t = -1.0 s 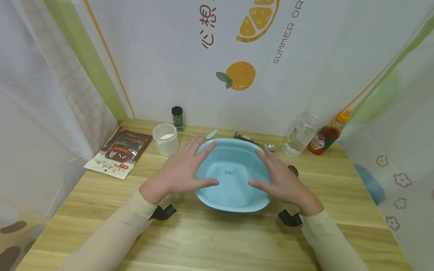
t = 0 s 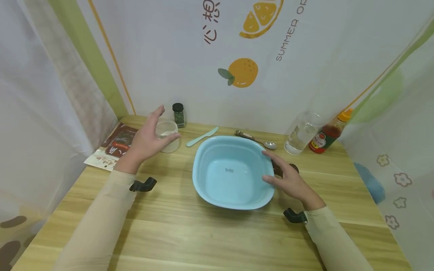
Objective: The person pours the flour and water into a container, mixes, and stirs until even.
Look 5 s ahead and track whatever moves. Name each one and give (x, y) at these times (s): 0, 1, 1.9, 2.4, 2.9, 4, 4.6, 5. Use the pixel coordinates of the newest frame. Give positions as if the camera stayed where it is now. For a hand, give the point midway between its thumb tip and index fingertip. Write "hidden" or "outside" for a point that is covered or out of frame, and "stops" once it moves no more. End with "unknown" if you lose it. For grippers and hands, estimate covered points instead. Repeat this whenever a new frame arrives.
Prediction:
clear plastic jar of flour: (167, 137) (167, 137) (168, 137) (170, 136) (177, 131) (207, 137) (217, 143) (219, 144)
left hand: (170, 119) (164, 127) (170, 134) (170, 132) (178, 129) (205, 138) (214, 142) (217, 143)

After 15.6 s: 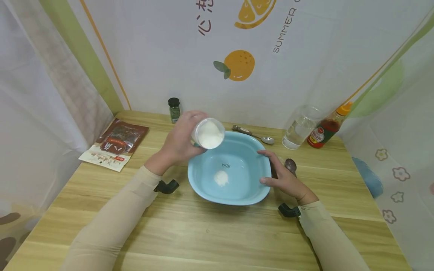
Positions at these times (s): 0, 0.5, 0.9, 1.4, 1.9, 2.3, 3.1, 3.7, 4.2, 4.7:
clear plastic jar of flour: (207, 134) (188, 119) (177, 120) (167, 123) (162, 129) stops
left hand: (208, 133) (193, 120) (178, 114) (166, 115) (162, 121) (164, 125) (158, 113) (185, 119) (198, 137) (199, 146)

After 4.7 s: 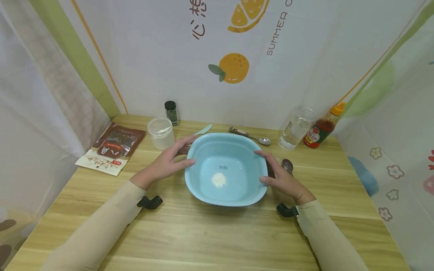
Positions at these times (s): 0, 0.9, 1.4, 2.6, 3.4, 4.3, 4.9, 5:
right hand: (256, 164) (281, 149) (301, 139) (304, 122) (299, 121) stops

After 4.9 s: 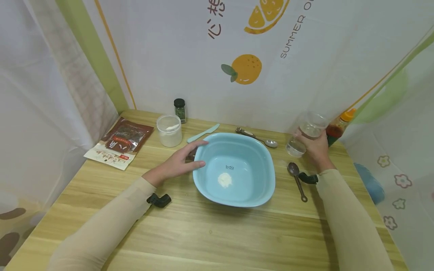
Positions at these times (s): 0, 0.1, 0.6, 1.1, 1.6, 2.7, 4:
clear drinking glass: (307, 135) (307, 135) (311, 134) (304, 140) (299, 143) (290, 148) (283, 151)
right hand: (304, 127) (305, 128) (306, 129) (298, 135) (292, 139) (284, 145) (279, 150)

